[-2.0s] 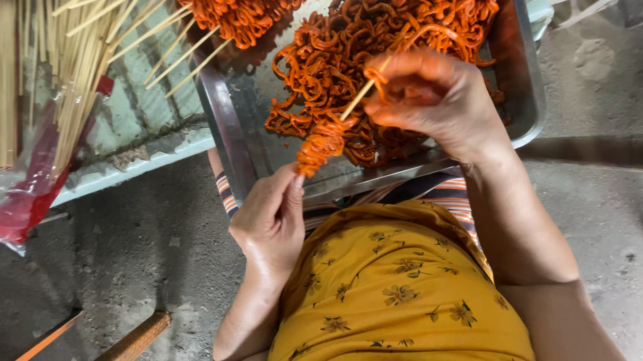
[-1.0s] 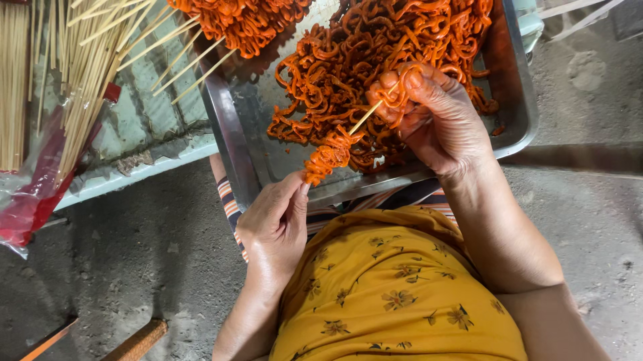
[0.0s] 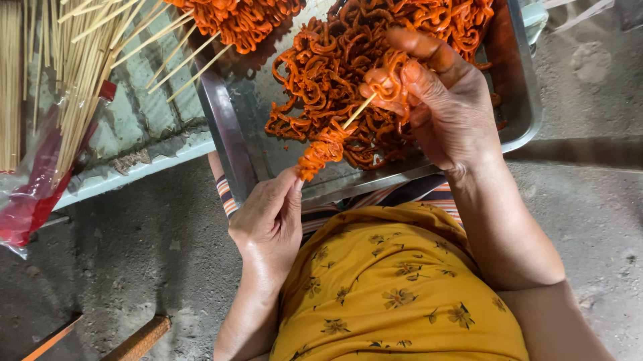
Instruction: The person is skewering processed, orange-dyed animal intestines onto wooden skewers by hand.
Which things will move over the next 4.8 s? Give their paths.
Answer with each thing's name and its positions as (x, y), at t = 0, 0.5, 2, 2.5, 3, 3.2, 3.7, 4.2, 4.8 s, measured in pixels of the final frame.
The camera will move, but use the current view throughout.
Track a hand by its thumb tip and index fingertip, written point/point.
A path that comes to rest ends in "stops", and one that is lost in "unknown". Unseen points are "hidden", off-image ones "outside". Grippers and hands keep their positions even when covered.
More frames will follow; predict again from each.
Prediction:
wooden skewer with orange intestines: (345, 127) (345, 129) (332, 122) (345, 127) (345, 131) (345, 130) (346, 126) stops
orange intestine strand: (390, 84) (390, 91) (371, 87) (384, 92) (386, 96) (385, 93) (386, 91) (383, 91) (385, 98)
right hand: (415, 70)/(399, 42) (410, 77)/(408, 68) (437, 74)/(439, 73) (414, 79)/(412, 69) (414, 81)/(411, 68) (406, 84)/(406, 70) (412, 76)/(408, 74) (406, 87)/(411, 76) (405, 90)/(414, 79)

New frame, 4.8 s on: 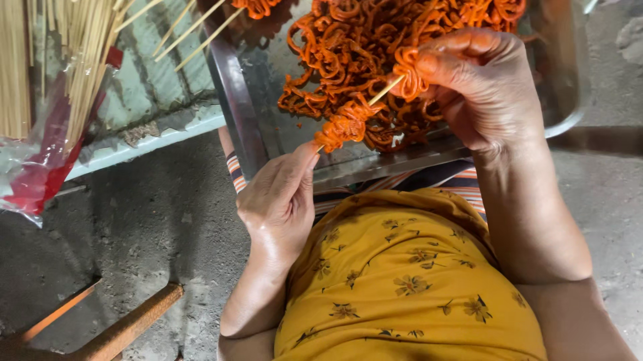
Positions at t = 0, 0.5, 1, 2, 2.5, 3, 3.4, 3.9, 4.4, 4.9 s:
wooden skewer with orange intestines: (369, 104) (358, 92) (362, 100) (367, 102) (366, 103) (365, 106) (371, 101) (353, 97) (368, 101) (367, 102)
orange intestine strand: (410, 73) (386, 68) (393, 74) (395, 79) (395, 81) (393, 85) (395, 80) (379, 73) (391, 76) (391, 79)
left hand: (313, 157)/(310, 144) (303, 151)/(296, 140) (311, 155)/(303, 144) (311, 155)/(306, 147) (310, 156)/(304, 147) (308, 158)/(302, 147) (314, 157)/(309, 148) (305, 156)/(303, 145) (316, 160)/(313, 147) (308, 155)/(306, 143)
right hand: (434, 63)/(444, 51) (403, 102)/(410, 65) (460, 46)/(457, 32) (439, 53)/(436, 38) (442, 51)/(431, 38) (436, 67)/(430, 50) (416, 68)/(410, 57) (459, 58)/(465, 43) (442, 55)/(440, 38) (442, 57)/(438, 35)

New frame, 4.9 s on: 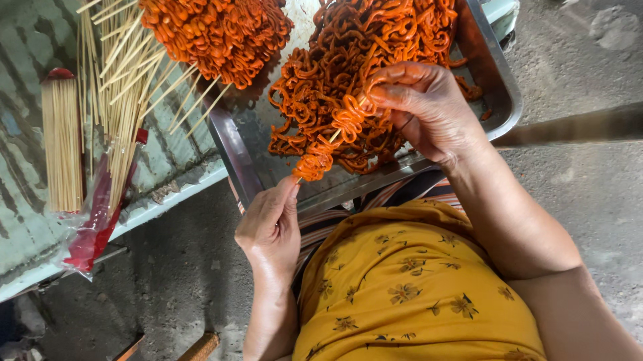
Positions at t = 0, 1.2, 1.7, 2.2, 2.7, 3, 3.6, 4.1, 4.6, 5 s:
wooden skewer with orange intestines: (334, 136) (331, 139) (333, 130) (320, 117) (331, 118) (340, 118) (323, 122) (325, 131) (326, 136) (331, 140)
orange intestine strand: (352, 115) (351, 116) (350, 107) (335, 87) (347, 90) (354, 92) (338, 94) (341, 106) (343, 113) (346, 120)
right hand: (386, 92)/(382, 76) (379, 98)/(375, 84) (374, 95)/(364, 79) (335, 171)/(333, 139) (327, 179)/(315, 164) (329, 177)/(322, 177) (349, 187)/(330, 169) (380, 124)/(373, 136) (382, 98)/(369, 117) (355, 116)/(348, 106)

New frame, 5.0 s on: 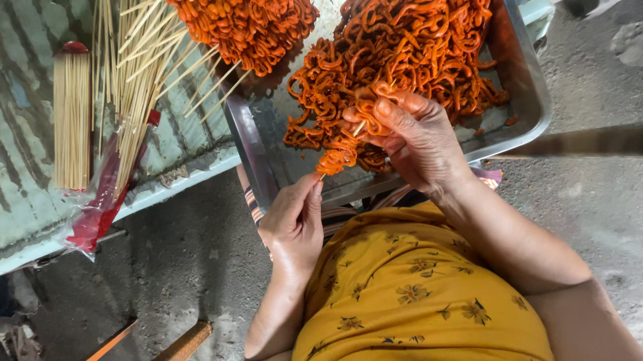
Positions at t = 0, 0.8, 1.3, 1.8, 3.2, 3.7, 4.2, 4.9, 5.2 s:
wooden skewer with orange intestines: (357, 130) (349, 124) (355, 126) (353, 128) (347, 137) (349, 138) (348, 137) (343, 132) (351, 127)
orange intestine strand: (374, 110) (362, 107) (371, 106) (367, 110) (358, 124) (362, 126) (364, 122) (358, 115) (362, 112)
left hand: (317, 184)/(312, 176) (310, 184)/(305, 174) (314, 186)/(309, 176) (311, 184)/(304, 177) (306, 188)/(302, 178) (304, 189)/(299, 180) (305, 187)/(300, 179) (303, 184)/(299, 176) (313, 183)/(308, 174)
right hand: (384, 107)/(377, 97) (407, 110)/(391, 124) (407, 82)/(399, 67) (405, 98)/(397, 84) (394, 107)/(384, 107) (389, 107)/(383, 88) (407, 97)/(401, 78) (393, 102)/(389, 80) (389, 107)/(384, 72)

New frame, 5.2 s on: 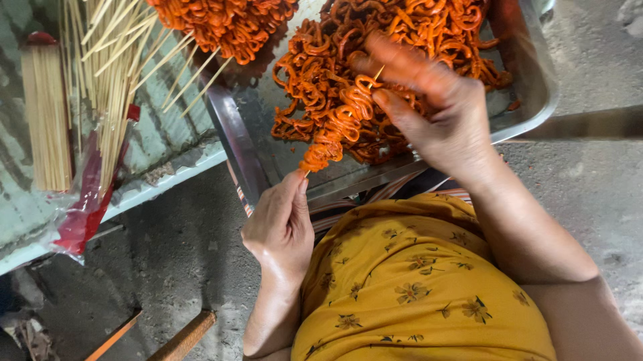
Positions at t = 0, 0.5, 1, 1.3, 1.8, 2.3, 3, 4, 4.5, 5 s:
wooden skewer with orange intestines: (343, 121) (346, 125) (342, 126) (341, 126) (343, 129) (352, 136) (337, 130) (345, 126) stops
orange intestine strand: (354, 104) (358, 107) (354, 107) (354, 107) (359, 109) (369, 118) (354, 110) (359, 106) (363, 101) (358, 107)
right hand: (382, 99)/(376, 61) (397, 65)/(386, 59) (404, 84)/(397, 69) (402, 85)/(395, 66) (401, 90)/(394, 76) (393, 73)/(365, 67) (399, 77)/(390, 66) (372, 102)/(368, 75) (362, 110)/(361, 85) (380, 91)/(368, 88)

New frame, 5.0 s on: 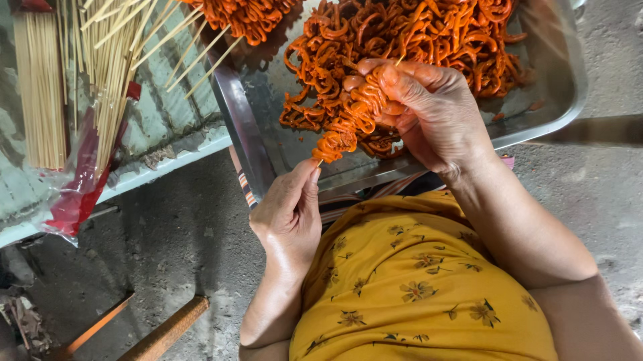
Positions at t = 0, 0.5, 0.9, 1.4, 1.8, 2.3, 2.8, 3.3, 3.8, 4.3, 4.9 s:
wooden skewer with orange intestines: (360, 110) (348, 93) (363, 84) (363, 85) (362, 82) (364, 82) (361, 92) (359, 93) (358, 96) (356, 98) (356, 102)
orange intestine strand: (374, 92) (363, 71) (378, 63) (379, 63) (377, 61) (380, 62) (377, 68) (374, 69) (370, 77) (367, 81) (366, 90)
left hand: (316, 171)/(310, 160) (310, 157)/(304, 150) (317, 158)/(310, 145) (321, 159)/(315, 150) (318, 161)/(311, 150) (320, 162)/(311, 151) (319, 163)/(312, 152) (319, 165)/(313, 152) (319, 166)/(313, 152) (319, 165)/(313, 153) (316, 162)/(311, 151)
right hand: (398, 75)/(385, 72) (355, 114)/(351, 76) (348, 115)/(343, 89) (340, 131)/(329, 94) (359, 101)/(354, 86) (353, 116)/(349, 97) (376, 86)/(372, 77) (365, 95)/(362, 80) (394, 65)/(385, 52) (370, 97)/(367, 64) (372, 82)/(375, 80)

